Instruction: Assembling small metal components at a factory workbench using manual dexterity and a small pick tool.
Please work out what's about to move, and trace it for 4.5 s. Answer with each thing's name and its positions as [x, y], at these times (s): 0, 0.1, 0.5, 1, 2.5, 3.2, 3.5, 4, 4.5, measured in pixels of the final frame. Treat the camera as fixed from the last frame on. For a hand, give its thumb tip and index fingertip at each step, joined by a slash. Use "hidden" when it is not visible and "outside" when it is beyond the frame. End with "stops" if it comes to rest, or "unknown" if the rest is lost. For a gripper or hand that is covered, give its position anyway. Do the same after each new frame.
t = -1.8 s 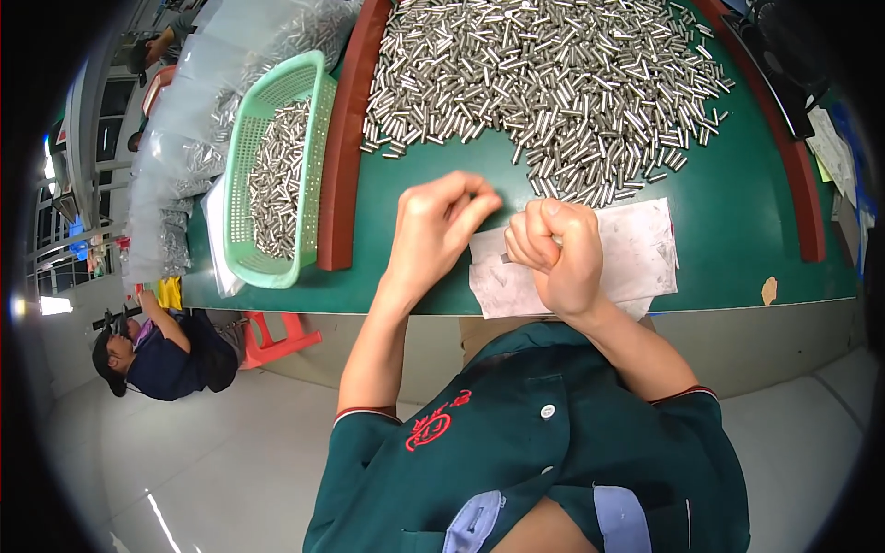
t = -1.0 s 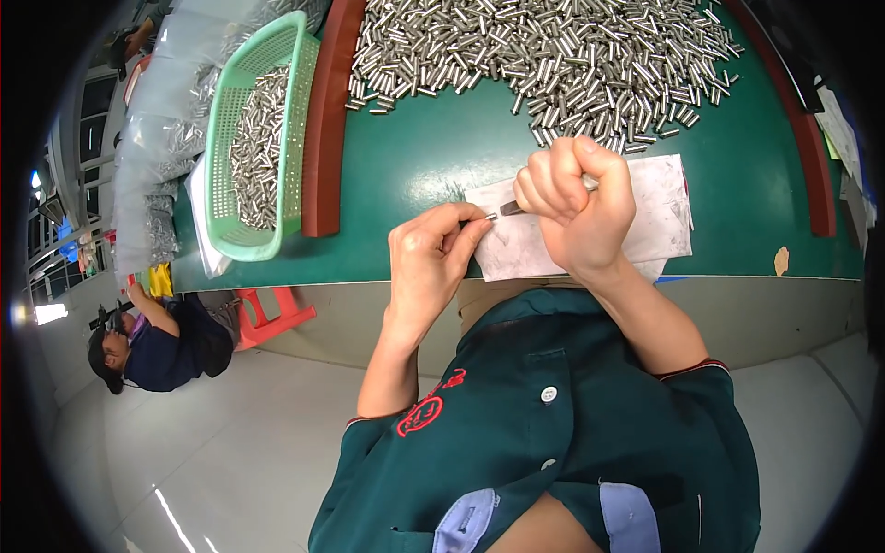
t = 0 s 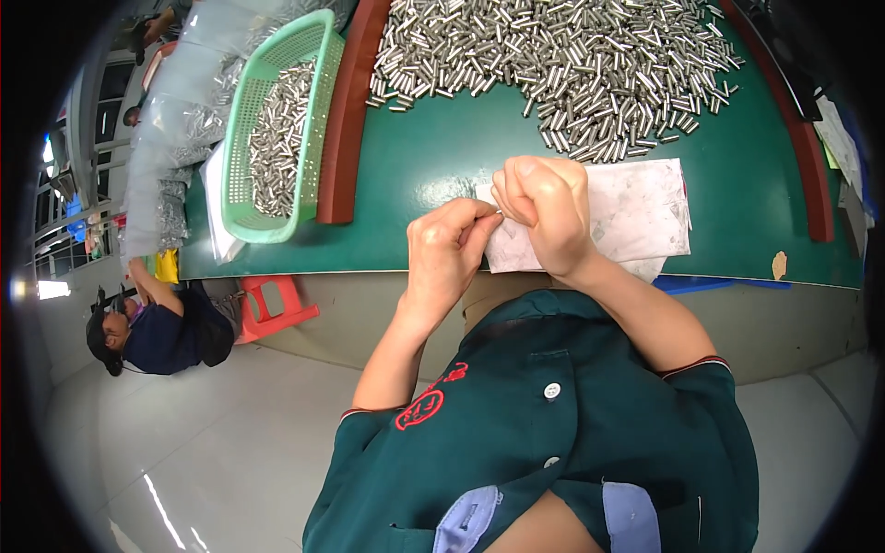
handful of short metal tubes: [496, 212] [496, 211] [451, 194] hidden [495, 213] [497, 215] [496, 215] [455, 190] [439, 209]
left hand: [491, 219]/[484, 216] [491, 219]/[483, 215] [441, 188]/[457, 190] [444, 130]/[458, 154] [490, 225]/[476, 215] [485, 223]/[478, 215] [488, 221]/[482, 216] [448, 191]/[456, 196] [431, 162]/[460, 177]
right hand: [518, 168]/[536, 210] [527, 160]/[543, 204] [542, 151]/[556, 201] unknown

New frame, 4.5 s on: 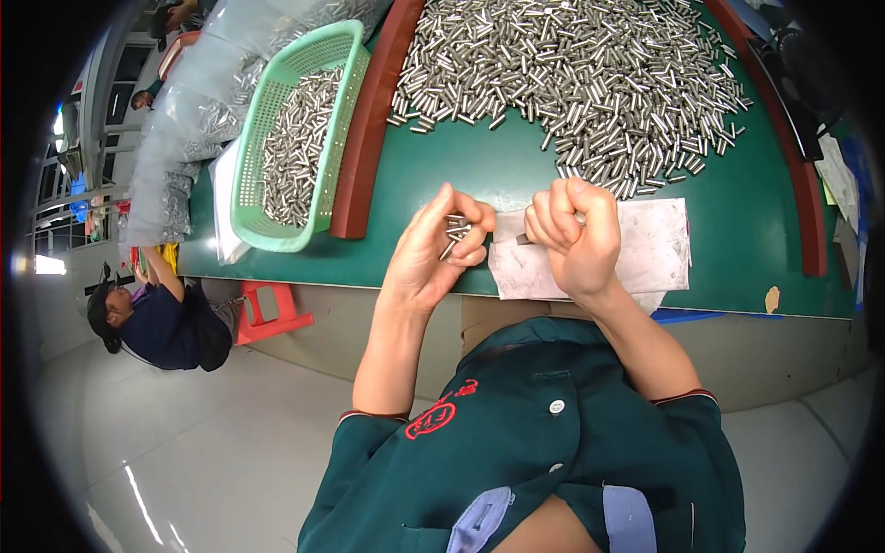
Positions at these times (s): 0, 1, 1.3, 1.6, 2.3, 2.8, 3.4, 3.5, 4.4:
handful of short metal tubes: [455, 234] [511, 237] [516, 238] [518, 240] [521, 240] [519, 236] [473, 231] hidden hidden
left hand: [451, 187]/[477, 205] [499, 247]/[493, 243] [505, 248]/[501, 240] [509, 247]/[503, 241] [506, 248]/[504, 242] [511, 244]/[503, 243] [469, 205]/[492, 219] [435, 195]/[465, 210] [416, 149]/[410, 144]

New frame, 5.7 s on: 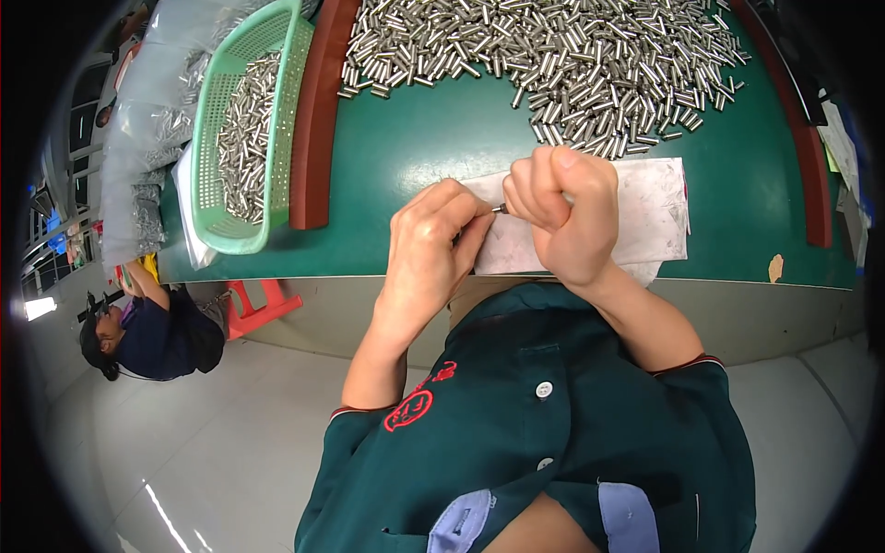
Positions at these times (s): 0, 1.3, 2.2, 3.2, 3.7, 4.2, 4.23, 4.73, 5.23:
small metal pick tool: [505, 209] hidden [520, 205] [515, 210] [512, 213] [519, 219] [521, 220] [515, 211] [513, 208]
short metal tube: hidden hidden [475, 186] [501, 213] [500, 214] [501, 210] [501, 210] [424, 175] hidden
left hand: [481, 219]/[475, 216] [375, 96]/[362, 102] [465, 196]/[461, 189] [486, 219]/[484, 214] [488, 222]/[483, 219] [486, 217]/[483, 213] [485, 215]/[481, 211] [409, 158]/[429, 161] [376, 105]/[369, 103]

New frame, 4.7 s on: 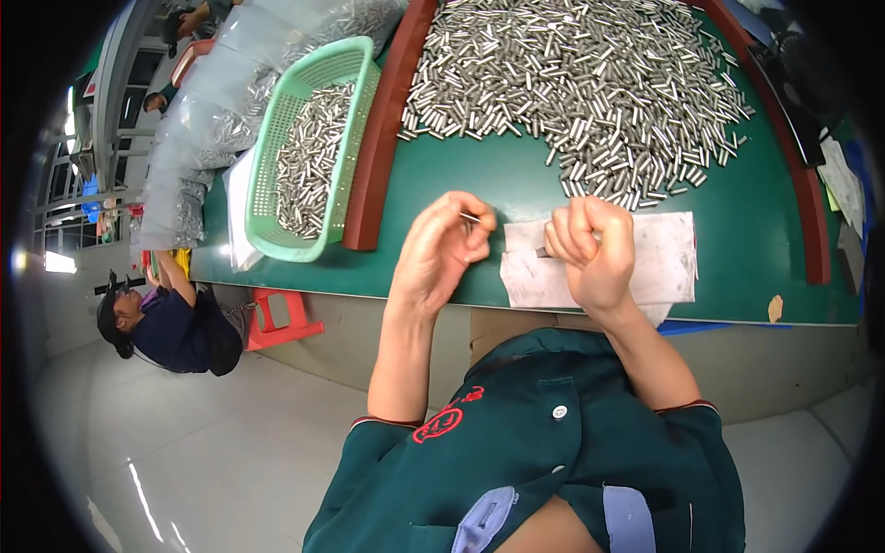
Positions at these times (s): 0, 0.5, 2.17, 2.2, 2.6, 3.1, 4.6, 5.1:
short metal tube: hidden hidden [526, 255] [526, 254] [526, 256] [485, 227] hidden hidden
left hand: [459, 202]/[475, 206] [431, 152]/[425, 150] [512, 260]/[507, 257] [513, 261]/[507, 257] [514, 261]/[509, 260] [480, 231]/[485, 233] [495, 243]/[495, 237] [511, 264]/[512, 250]

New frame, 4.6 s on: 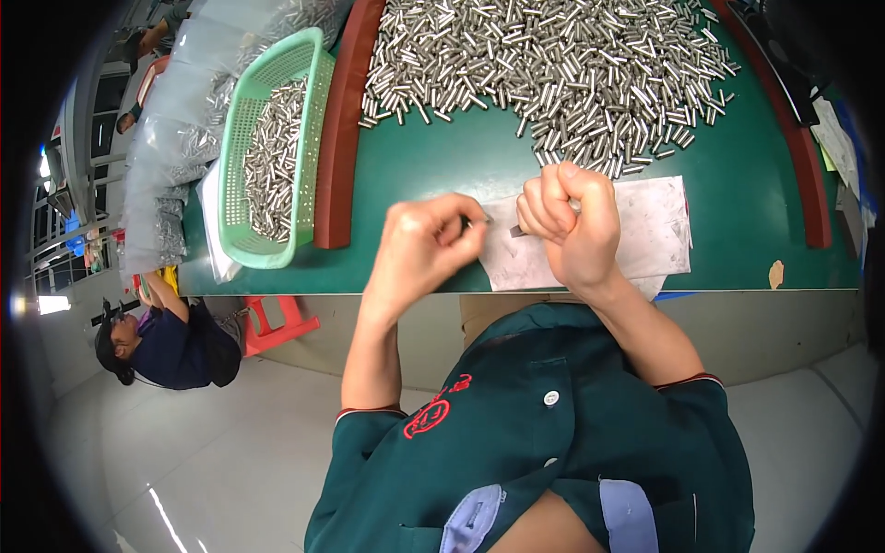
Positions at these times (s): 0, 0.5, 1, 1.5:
pair of short metal tubes: [487, 218] [498, 232] stops
left hand: [468, 226]/[466, 219] [488, 247]/[486, 231] stops

